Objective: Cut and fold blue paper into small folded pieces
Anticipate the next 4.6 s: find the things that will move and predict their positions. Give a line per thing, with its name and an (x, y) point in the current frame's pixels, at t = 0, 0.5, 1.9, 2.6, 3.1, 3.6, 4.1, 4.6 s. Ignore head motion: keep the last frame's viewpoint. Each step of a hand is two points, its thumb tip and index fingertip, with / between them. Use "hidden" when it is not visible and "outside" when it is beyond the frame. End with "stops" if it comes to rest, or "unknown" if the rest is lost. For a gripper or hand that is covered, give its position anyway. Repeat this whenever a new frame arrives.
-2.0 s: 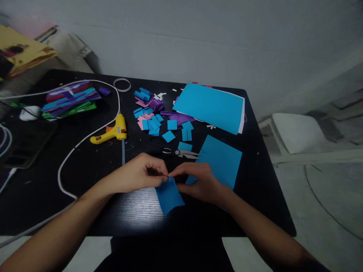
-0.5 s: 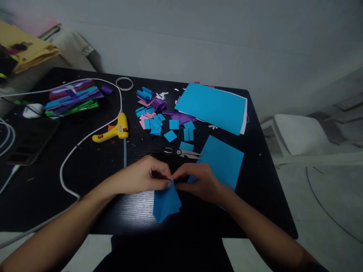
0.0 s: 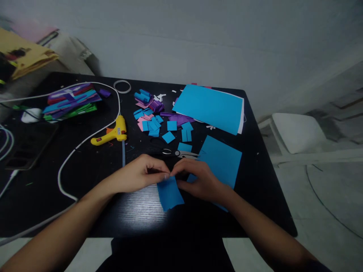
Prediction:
creased blue paper strip: (169, 191) (173, 177) (174, 163) (171, 164) stops
left hand: (182, 180)/(183, 184) (174, 176)/(186, 171) (173, 164)/(180, 163) (186, 164)/(182, 169) (185, 164)/(180, 168) (189, 167)/(184, 171) (186, 166)/(180, 172) (187, 168)/(184, 169)
right hand: (186, 185)/(182, 181) (187, 181)/(187, 176) (191, 164)/(190, 167) (185, 170)/(184, 170) (189, 169)/(184, 166) (193, 172)/(185, 165) (194, 172)/(186, 165) (190, 167)/(187, 170)

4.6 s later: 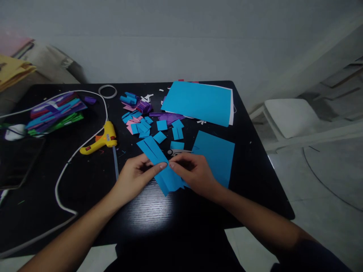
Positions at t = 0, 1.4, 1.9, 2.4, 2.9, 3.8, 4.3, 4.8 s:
left hand: (179, 168)/(177, 169) (176, 169)/(179, 171) (177, 170)/(178, 169) (177, 171)/(178, 176) (177, 171)/(179, 175) (178, 172)/(177, 175) (178, 166)/(175, 170) (177, 167)/(169, 179)
right hand: (182, 167)/(180, 170) (184, 169)/(181, 172) (184, 169)/(182, 173) (184, 170)/(184, 174) (184, 170)/(183, 174) (184, 171)/(183, 176) (180, 167)/(180, 175) (179, 174)/(177, 176)

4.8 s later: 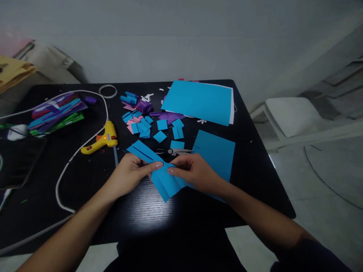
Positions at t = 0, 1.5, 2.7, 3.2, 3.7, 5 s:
creased blue paper strip: (159, 168) (165, 168) (167, 164) (171, 166) stops
left hand: (177, 166)/(169, 178) (180, 169)/(173, 179) (179, 167)/(177, 170) (180, 169)/(178, 173) (178, 166)/(174, 176) (179, 169)/(175, 177)
right hand: (179, 173)/(177, 175) (178, 168)/(180, 172) (180, 165)/(185, 170) (179, 167)/(180, 166) (178, 169)/(178, 170) (178, 168)/(186, 179)

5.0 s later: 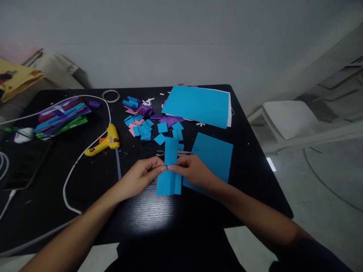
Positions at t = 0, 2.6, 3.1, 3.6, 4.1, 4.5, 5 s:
creased blue paper strip: (170, 168) (165, 157) (162, 158) (162, 162) (162, 166) stops
left hand: (180, 170)/(175, 179) (176, 161)/(172, 167) (174, 159)/(170, 166) (179, 164)/(177, 170) stops

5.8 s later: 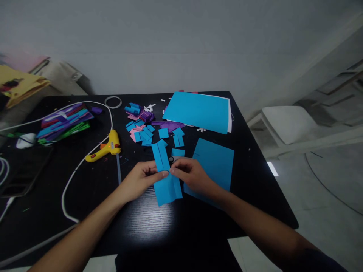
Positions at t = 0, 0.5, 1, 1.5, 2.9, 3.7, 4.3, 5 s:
creased blue paper strip: (166, 174) (166, 173) (169, 169) (170, 168) (167, 166) (168, 165) (167, 166) (170, 171)
left hand: (182, 176)/(183, 179) (181, 174)/(180, 179) (179, 171)/(176, 177) (178, 170)/(175, 176) (167, 167)/(168, 158) (180, 176)/(179, 178) (178, 176)/(178, 177) (175, 179)/(176, 172)
right hand: (181, 173)/(184, 178) (179, 173)/(184, 177) (181, 173)/(186, 177) (181, 171)/(186, 176) (182, 172)/(181, 171) (182, 173)/(183, 170) (182, 173)/(183, 169) (187, 173)/(186, 172)

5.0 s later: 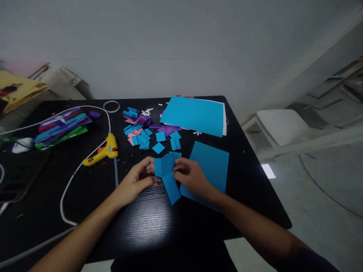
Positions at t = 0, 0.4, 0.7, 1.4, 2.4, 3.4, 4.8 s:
creased blue paper strip: (167, 174) (164, 175) (166, 174) (169, 178) (168, 186) (166, 185) (166, 170)
left hand: (172, 182)/(173, 175) (173, 174)/(170, 172) (174, 177)/(168, 175) (174, 175)/(177, 172) (174, 181)/(178, 174) (177, 178)/(174, 181) (178, 174)/(173, 172)
right hand: (184, 176)/(183, 175) (185, 178)/(179, 175) (186, 170)/(182, 167) (185, 177)/(183, 175) (178, 186)/(180, 190) (178, 186)/(179, 185) (176, 183)/(181, 167)

